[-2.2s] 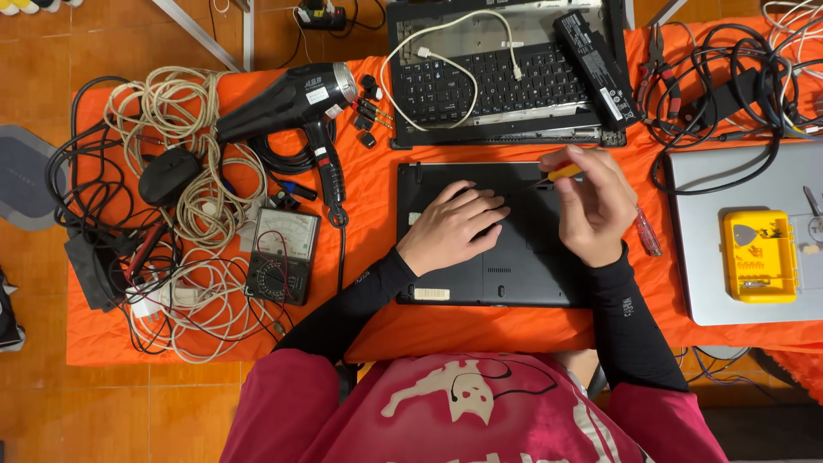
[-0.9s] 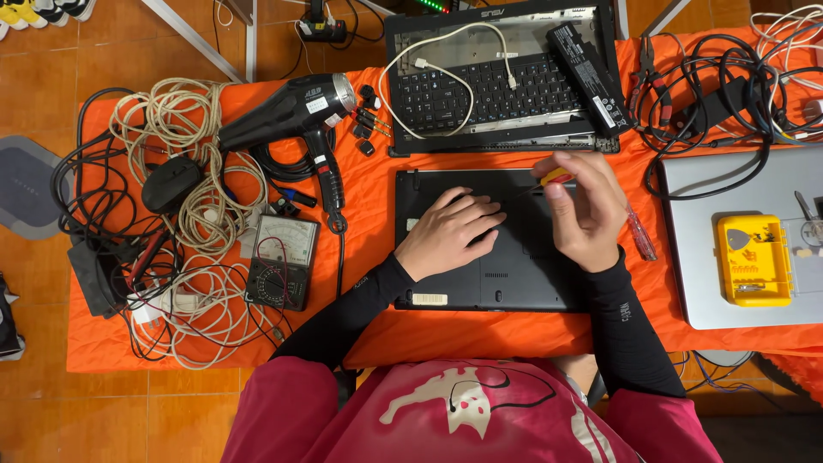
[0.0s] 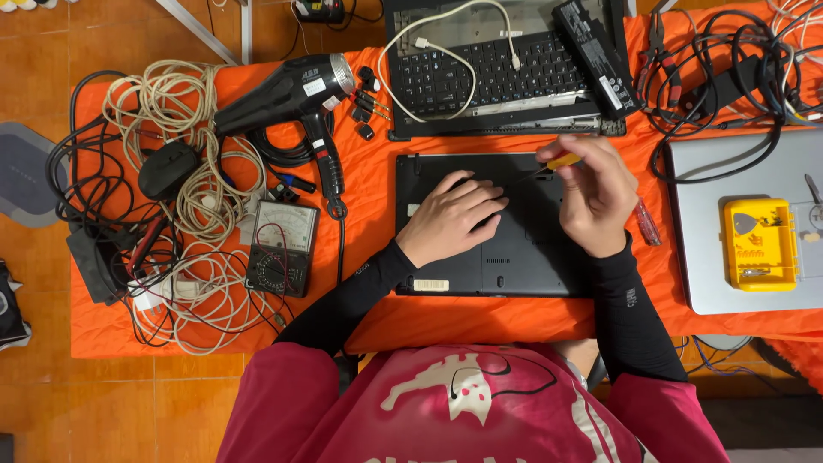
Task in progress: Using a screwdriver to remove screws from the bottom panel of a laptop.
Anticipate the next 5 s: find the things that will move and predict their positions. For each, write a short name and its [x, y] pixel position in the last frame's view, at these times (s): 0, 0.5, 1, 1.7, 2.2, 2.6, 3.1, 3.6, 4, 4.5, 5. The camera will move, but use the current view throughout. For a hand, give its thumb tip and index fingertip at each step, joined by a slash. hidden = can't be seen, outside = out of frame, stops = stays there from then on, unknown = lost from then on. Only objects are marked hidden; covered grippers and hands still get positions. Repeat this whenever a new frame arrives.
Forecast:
right hand: [560, 159]/[564, 138] [558, 162]/[566, 137] [553, 166]/[564, 133] [549, 166]/[565, 135] [553, 164]/[568, 131] [555, 161]/[566, 129] [547, 164]/[565, 129] [548, 165]/[566, 132] [549, 163]/[563, 132] [558, 161]/[572, 130] [570, 148]/[583, 120]

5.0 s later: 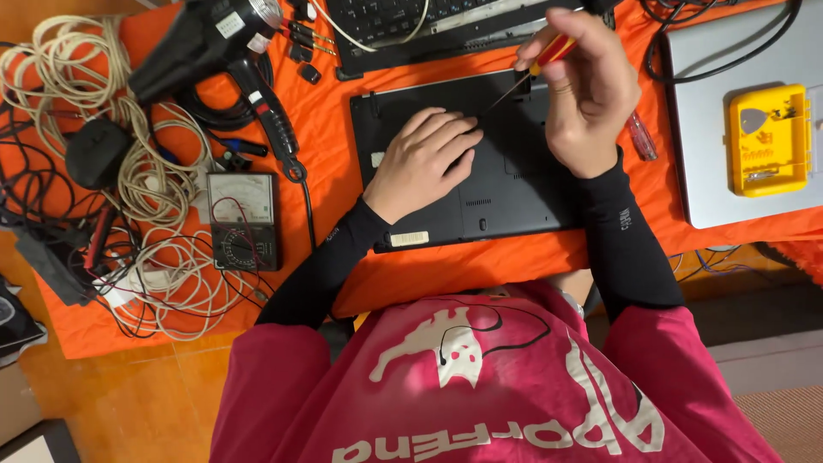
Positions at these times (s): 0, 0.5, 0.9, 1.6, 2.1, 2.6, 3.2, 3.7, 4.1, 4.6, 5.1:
yellow and red handled screwdriver: [530, 73] [529, 68] [523, 75] [512, 79] [483, 104] [484, 98] [471, 100] [482, 94] [490, 93] [505, 82] [487, 84]
right hand: [542, 53]/[554, 13] [539, 52]/[545, 15] [542, 59]/[548, 30] [502, 90]/[510, 61] [495, 94]/[495, 83] [520, 91]/[506, 75] [515, 82]/[495, 50] [514, 84]/[510, 47] [531, 61]/[522, 20] [534, 57]/[538, 41] [520, 56]/[519, 19]

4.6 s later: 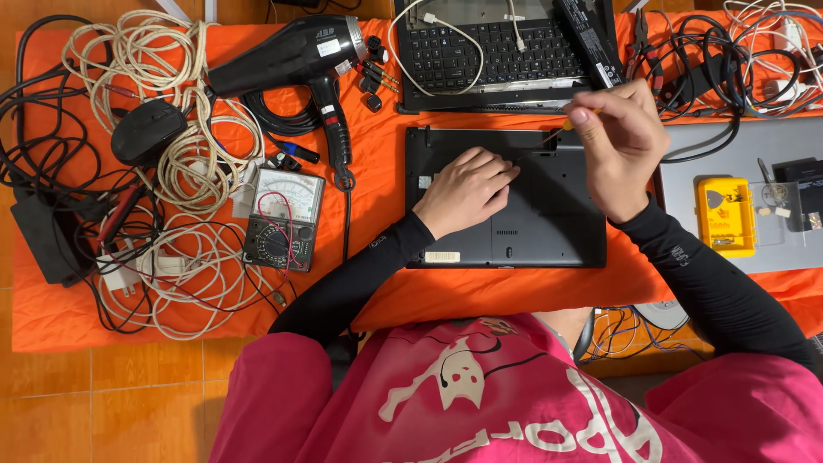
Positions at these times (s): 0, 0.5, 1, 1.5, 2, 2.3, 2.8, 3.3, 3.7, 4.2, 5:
black Samsung laptop: [504, 197] [504, 197] [504, 197] [504, 197] [504, 197] [504, 197] [504, 197] [510, 233] [494, 197] [527, 190] [535, 179]
yellow and red handled screwdriver: [562, 129] [563, 125] [588, 127] [628, 126] [686, 152] [662, 202] [635, 210] stops
left hand: [506, 187]/[512, 171] [502, 189]/[511, 171] [506, 195]/[516, 178] [511, 176]/[509, 162] [422, 183]/[404, 158] [421, 212]/[408, 188] [417, 213]/[406, 203] [468, 244]/[458, 227] [442, 258]/[424, 229] [499, 282]/[534, 270] [508, 278]/[544, 280]
right hand: [572, 117]/[578, 106] [577, 111]/[578, 86] [580, 127]/[594, 95] [593, 139]/[612, 108] [698, 167]/[720, 157] [680, 232]/[697, 246] [607, 245]/[608, 235] [607, 249]/[614, 234] [595, 208]/[609, 172] [596, 173]/[569, 161] [573, 195]/[544, 182]

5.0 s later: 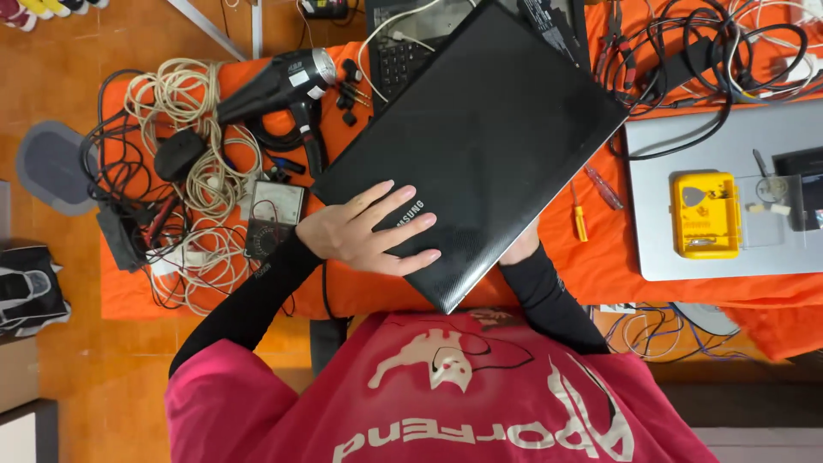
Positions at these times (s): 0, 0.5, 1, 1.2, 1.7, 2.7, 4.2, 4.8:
black Samsung laptop: [473, 154] [487, 193] [452, 172] [455, 173] [464, 177] [459, 152] stops
left hand: [417, 247]/[440, 248] [403, 247]/[410, 228] [377, 174]/[367, 155] [384, 171]/[368, 154] [393, 159]/[366, 170] [712, 390]/[711, 372] [381, 89]/[378, 70] [389, 94]/[383, 77]
right hand: [524, 170]/[494, 158] [554, 164]/[537, 159] [553, 161]/[561, 182] [547, 162]/[558, 180] [548, 166]/[570, 181] [575, 152]/[578, 161] [635, 186]/[648, 161] [643, 183]/[651, 168]

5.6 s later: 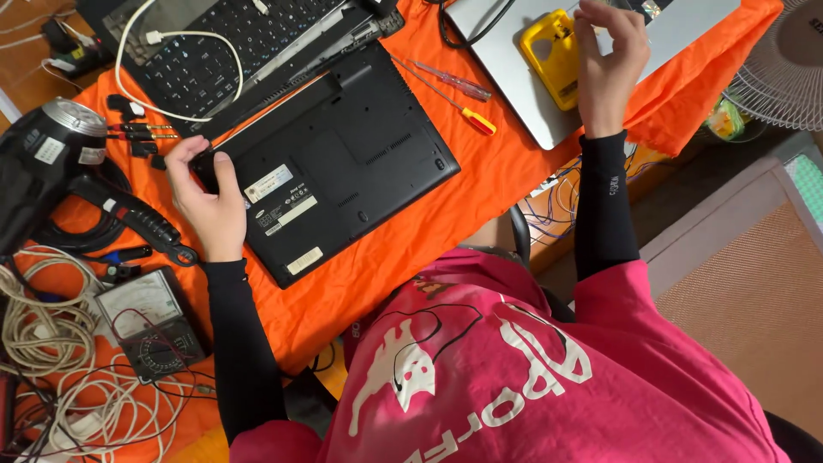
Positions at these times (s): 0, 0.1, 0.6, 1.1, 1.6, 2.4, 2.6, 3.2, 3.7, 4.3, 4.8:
translucent red tester screwdriver: [455, 82] [455, 82] [455, 82] [455, 82] [455, 82] [458, 122] [449, 134] [430, 151] [446, 163] stops
left hand: [219, 155]/[200, 141] [220, 156]/[201, 143] [205, 153]/[192, 140] [205, 183]/[193, 165] [152, 185]/[156, 173] [194, 190]/[158, 178] [384, 221]/[345, 186] [413, 226]/[365, 186] [411, 226]/[363, 184] [412, 225]/[360, 182] [413, 224]/[344, 180]
right hand: [582, 22]/[586, 4] [579, 21]/outside [482, 120]/[479, 109] [422, 183]/[427, 148] [473, 116]/[469, 98] [478, 125]/[476, 118] [466, 138]/[470, 132] [450, 164]/[452, 153] [464, 163]/[458, 155] [458, 170]/[452, 162] [464, 165]/[457, 158]

